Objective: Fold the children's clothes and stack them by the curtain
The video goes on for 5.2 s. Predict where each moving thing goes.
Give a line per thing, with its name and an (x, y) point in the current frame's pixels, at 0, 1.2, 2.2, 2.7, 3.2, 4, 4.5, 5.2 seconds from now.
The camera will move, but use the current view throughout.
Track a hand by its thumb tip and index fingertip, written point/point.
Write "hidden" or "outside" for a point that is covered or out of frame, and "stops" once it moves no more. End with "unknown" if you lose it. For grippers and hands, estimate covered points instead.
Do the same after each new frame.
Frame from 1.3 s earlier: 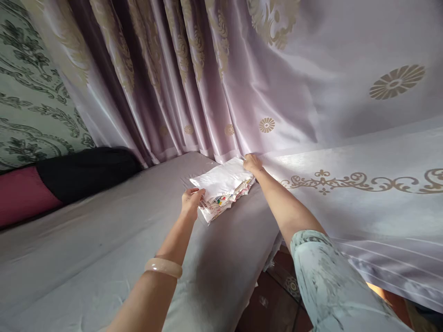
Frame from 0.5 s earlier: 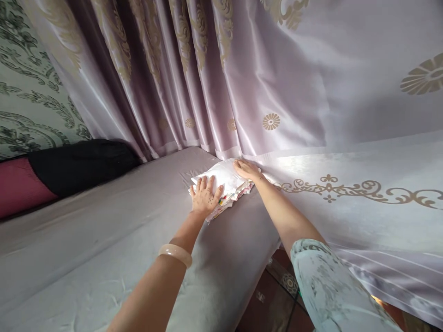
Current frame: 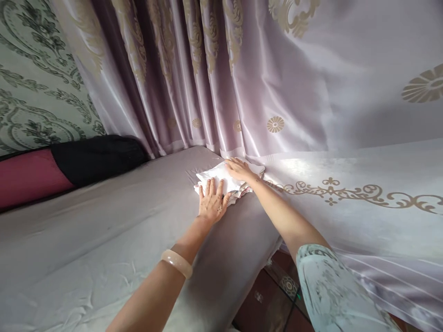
blue Pepsi T-shirt: hidden outside outside outside outside outside (65, 293) (94, 294)
left hand: (229, 194)/(222, 181) (69, 252)/(63, 248) unknown
right hand: (226, 165)/(225, 161) (197, 178)/(194, 176) (107, 243)/(106, 246) (106, 242)/(106, 246) (106, 242)/(105, 247) (57, 220)/(60, 218) (88, 217)/(113, 217) (107, 251)/(114, 247)

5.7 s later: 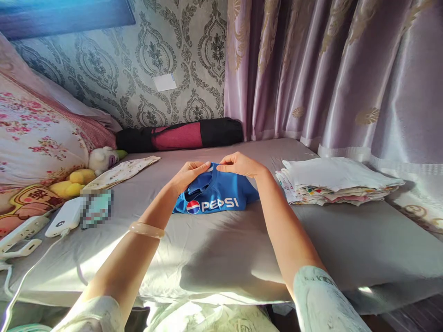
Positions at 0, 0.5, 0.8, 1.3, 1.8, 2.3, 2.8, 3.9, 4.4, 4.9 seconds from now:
blue Pepsi T-shirt: (215, 193) (210, 190) (209, 189) (201, 183) (188, 158) (188, 145) (196, 156) (188, 153) (194, 141) (198, 147)
left hand: (210, 164)/(212, 175) (186, 187)/(189, 181) (189, 185)/(189, 184) (174, 161)/(178, 165) (153, 125)/(156, 129) (134, 91)/(140, 97) (159, 121)/(160, 124) (120, 82)/(126, 88) (134, 89)/(136, 95) (142, 98)/(149, 98)
right hand: (216, 171)/(218, 173) (220, 158)/(223, 164) (222, 159)/(225, 163) (224, 159)/(224, 160) (219, 128)/(222, 130) (212, 94)/(214, 98) (215, 109)/(219, 113) (225, 89)/(235, 87) (229, 86)/(238, 89) (232, 95)/(234, 100)

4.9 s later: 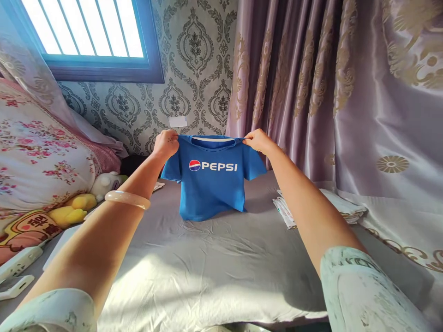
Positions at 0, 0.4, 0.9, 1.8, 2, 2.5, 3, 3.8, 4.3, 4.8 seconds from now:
blue Pepsi T-shirt: (213, 177) (211, 177) (207, 170) (211, 238) (210, 235) (208, 226) (208, 227) (207, 224) (207, 220) (207, 225)
left hand: (177, 140)/(180, 139) (174, 139)/(179, 138) (162, 129)/(162, 122) (190, 189)/(189, 192) (190, 189)/(189, 193) (191, 185)/(189, 188) (197, 187)/(195, 188) (183, 188)/(179, 190) (178, 184)/(177, 187) unknown
right hand: (242, 142)/(244, 145) (242, 138)/(238, 137) (251, 131)/(251, 131) (227, 189)/(228, 190) (226, 189)/(226, 190) (224, 185)/(224, 186) (218, 185)/(219, 186) (238, 189)/(242, 190) (241, 188)/(241, 188) (242, 187)/(243, 187)

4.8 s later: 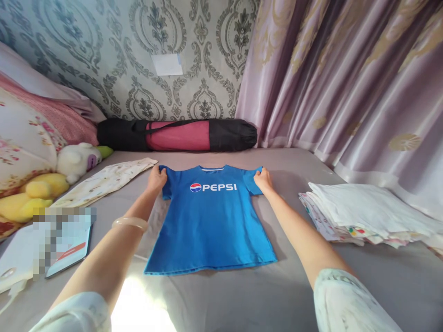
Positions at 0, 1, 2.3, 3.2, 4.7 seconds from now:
blue Pepsi T-shirt: (211, 215) (211, 215) (213, 217) (217, 222) (213, 218)
right hand: (259, 173)/(258, 172) (265, 178)/(263, 174) (255, 190)/(252, 185) (259, 194)/(249, 192) (259, 175)/(262, 173)

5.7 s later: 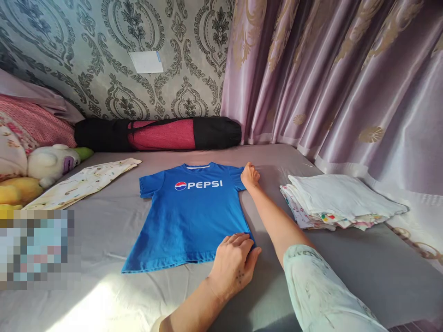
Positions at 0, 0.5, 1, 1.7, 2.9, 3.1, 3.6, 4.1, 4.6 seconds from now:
left hand: (256, 248)/(255, 248) (245, 242)/(241, 224) (251, 256)/(246, 233) (132, 236)/(133, 240) unknown
right hand: (249, 169)/(248, 166) (222, 174)/(226, 167) (222, 174)/(227, 167) (211, 173)/(214, 166) (215, 220)/(215, 210) (172, 204)/(169, 199) (152, 213)/(161, 197) unknown

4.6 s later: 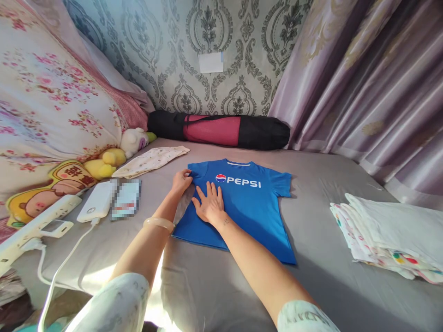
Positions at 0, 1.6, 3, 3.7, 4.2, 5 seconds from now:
right hand: (193, 198)/(198, 186) (287, 172)/(288, 170) (257, 176)/(261, 170) (250, 173)/(252, 167) (256, 212)/(256, 197) (243, 258)/(235, 232)

